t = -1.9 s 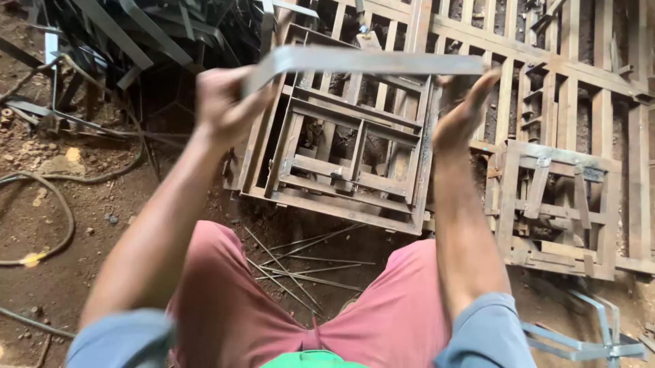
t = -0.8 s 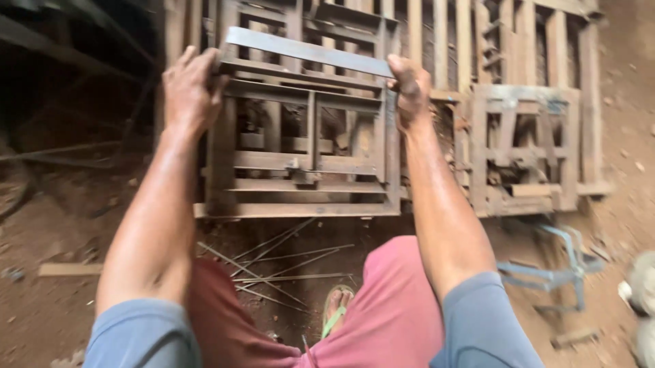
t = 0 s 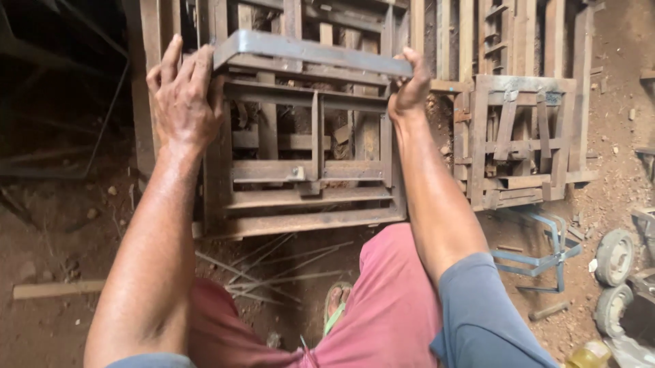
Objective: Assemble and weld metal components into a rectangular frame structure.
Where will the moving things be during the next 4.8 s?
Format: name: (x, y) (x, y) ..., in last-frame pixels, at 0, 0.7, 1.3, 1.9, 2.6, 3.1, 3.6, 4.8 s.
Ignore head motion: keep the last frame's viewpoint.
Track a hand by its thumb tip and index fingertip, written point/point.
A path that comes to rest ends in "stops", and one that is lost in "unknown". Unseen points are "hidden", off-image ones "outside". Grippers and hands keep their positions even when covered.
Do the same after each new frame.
bent flat steel strip: (321, 54) (349, 55) (331, 82) stops
bent flat steel strip: hidden hidden outside outside hidden outside (207, 362) (334, 54)
left hand: (219, 77)/(208, 45) (213, 87)/(212, 61) outside outside outside unknown
right hand: (411, 48)/(405, 63) (435, 44)/(424, 45) (479, 89)/(463, 91) (496, 112)/(490, 116) (479, 118)/(473, 119) (455, 181)/(446, 170) (262, 361)/(254, 303) (327, 97)/(325, 103)

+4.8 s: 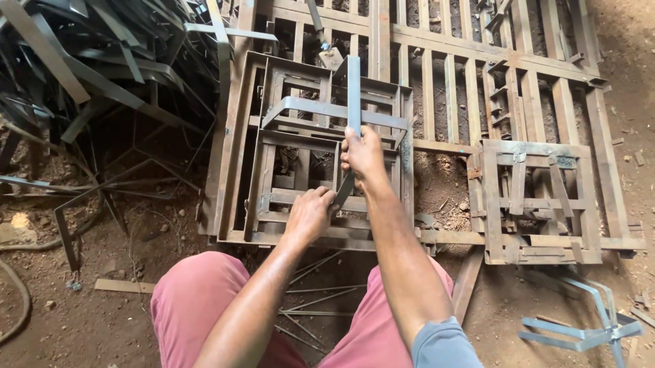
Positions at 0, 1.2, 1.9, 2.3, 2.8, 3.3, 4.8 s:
bent flat steel strip: (354, 102) (350, 130) (348, 126) (349, 111) (348, 116) (343, 111) (349, 109)
left hand: (337, 206)/(333, 199) (330, 199)/(327, 198) (330, 203)/(324, 192) (316, 149)/(326, 131) (359, 115)/(351, 77) (353, 117)/(345, 78) (310, 113)/(294, 78)
right hand: (349, 129)/(348, 133) (354, 141)/(340, 153) (347, 147)/(341, 139) (347, 145)/(346, 129) (346, 146)/(339, 132) (340, 148)/(339, 132) (343, 144)/(347, 128)

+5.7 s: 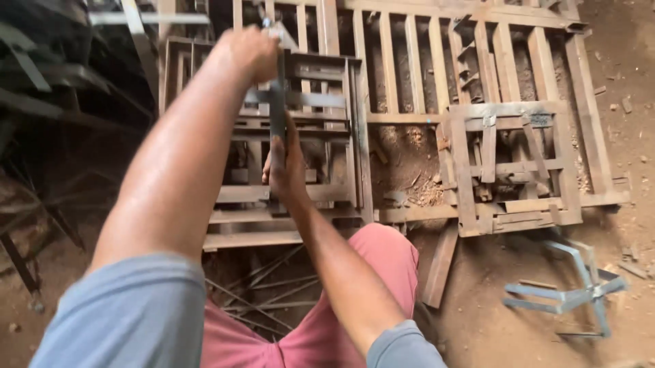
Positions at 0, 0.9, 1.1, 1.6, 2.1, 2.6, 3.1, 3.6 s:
bent flat steel strip: (277, 92) (266, 82) (267, 78) (276, 84) (277, 85) (275, 90) stops
left hand: (262, 58)/(265, 52) (235, 75)/(264, 32) (242, 67)/(251, 35) (283, 188)/(272, 173) (284, 192)/(278, 184) (282, 194)/(276, 180) (284, 195)/(274, 180) (284, 192)/(276, 173)
right hand: (276, 135)/(286, 108) (270, 136)/(277, 124) (264, 134)/(272, 131) (348, 111)/(345, 106) (348, 126)/(344, 118) (269, 161)/(274, 159) (277, 162)/(274, 160) (281, 165)/(274, 160)

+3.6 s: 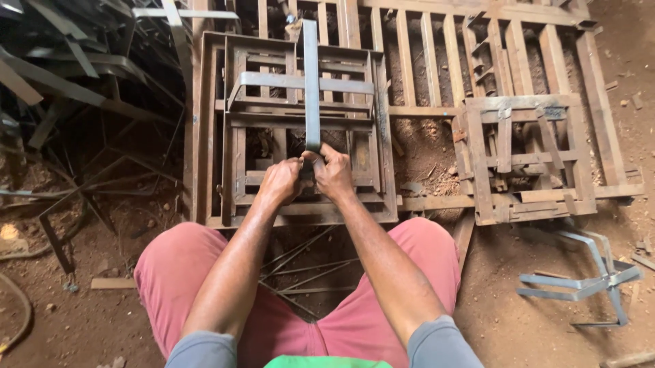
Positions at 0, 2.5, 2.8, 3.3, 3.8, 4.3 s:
bent flat steel strip: (312, 84) (310, 107) stops
welding electrode holder: hidden outside (616, 204) (362, 140) (341, 136) (337, 133)
left hand: (310, 181)/(303, 163) (318, 183)/(326, 147) (300, 192)/(304, 156) (291, 192)/(304, 153) (312, 201)/(309, 157) (312, 202)/(309, 158)
right hand: (312, 153)/(305, 148) outside (576, 223)/(615, 221) (366, 155)/(365, 139) (340, 152)/(356, 130) (326, 153)/(352, 127)

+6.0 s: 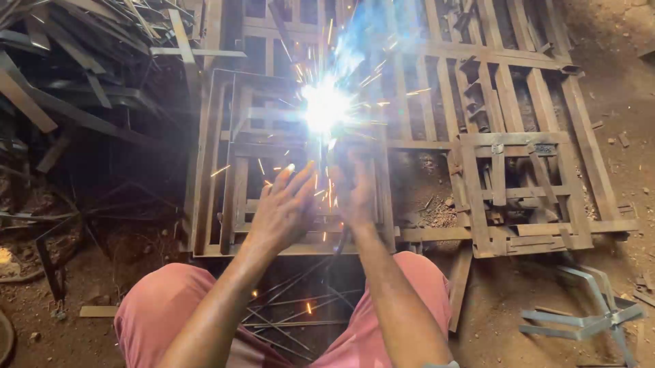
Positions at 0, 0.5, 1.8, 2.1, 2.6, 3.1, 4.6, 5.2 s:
welding electrode holder: (340, 158) (337, 160) (451, 168) (448, 172) (416, 165) (404, 167) (398, 169) (349, 190)
thin welding rod: hidden hidden hidden hidden hidden (251, 266) (273, 131) (262, 131)
left hand: (311, 208)/(314, 172) (309, 206)/(313, 172) (291, 245)/(278, 252) (285, 297)/(283, 300) (277, 306)/(276, 307) (261, 268)/(259, 266) (253, 189)/(259, 191) (240, 181)/(248, 159)
right hand: (333, 169)/(344, 149) (324, 174)/(346, 151) (424, 169)/(454, 157) (443, 165)/(446, 167) (405, 183)/(412, 165) (381, 174)/(408, 157) (380, 171)/(402, 163) (340, 205)/(342, 178)

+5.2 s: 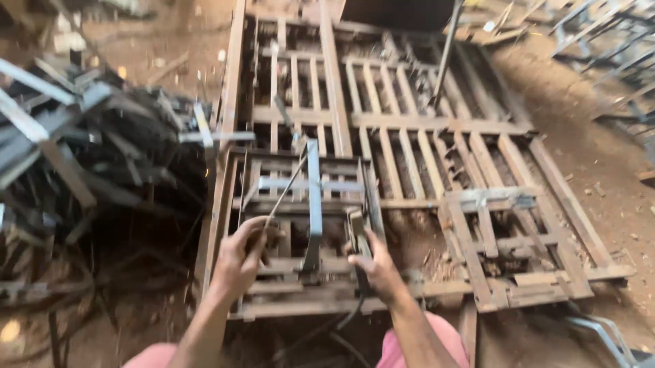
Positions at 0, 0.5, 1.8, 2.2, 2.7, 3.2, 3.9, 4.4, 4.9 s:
welding electrode holder: (359, 243) (362, 248) (360, 243) (360, 242) (361, 242) (351, 287) (239, 336) (232, 325) (236, 323)
thin welding rod: (283, 196) (280, 242) (257, 245) (256, 249) (254, 249) (255, 241) stops
left hand: (265, 239)/(272, 220) (278, 252)/(282, 239) (264, 245)/(273, 234) (264, 251)/(275, 237) (265, 249)/(275, 238) (252, 232)/(255, 231) (166, 216)/(170, 215) (162, 212)/(167, 211) (164, 211)/(169, 213)
right hand: (352, 257)/(352, 234) (360, 248)/(351, 235) (348, 249)/(352, 242) (348, 248)/(351, 242) (345, 248)/(356, 238) (361, 310)/(340, 307) outside/(252, 327) (227, 356)/(248, 315) (231, 356)/(252, 314)

